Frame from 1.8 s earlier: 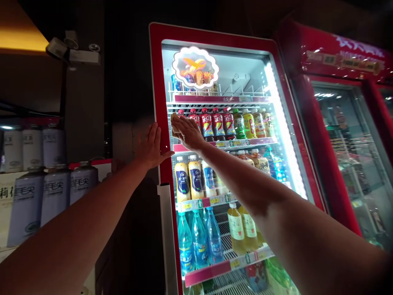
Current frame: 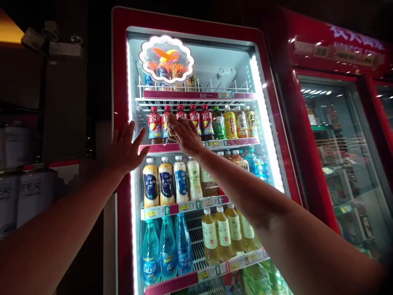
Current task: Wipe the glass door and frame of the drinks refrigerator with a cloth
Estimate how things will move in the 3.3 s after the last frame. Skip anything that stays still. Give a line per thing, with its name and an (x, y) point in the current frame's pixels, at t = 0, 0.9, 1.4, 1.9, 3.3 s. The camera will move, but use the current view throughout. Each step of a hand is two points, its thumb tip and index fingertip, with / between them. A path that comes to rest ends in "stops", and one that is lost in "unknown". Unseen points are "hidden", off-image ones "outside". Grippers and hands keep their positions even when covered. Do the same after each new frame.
small tan cloth: (171, 126) (191, 126) (200, 124) (209, 126) (228, 129)
right hand: (174, 135)/(166, 124) (194, 134)/(187, 124) (203, 133)/(196, 124) (212, 132)/(205, 123) (231, 136)/(224, 127)

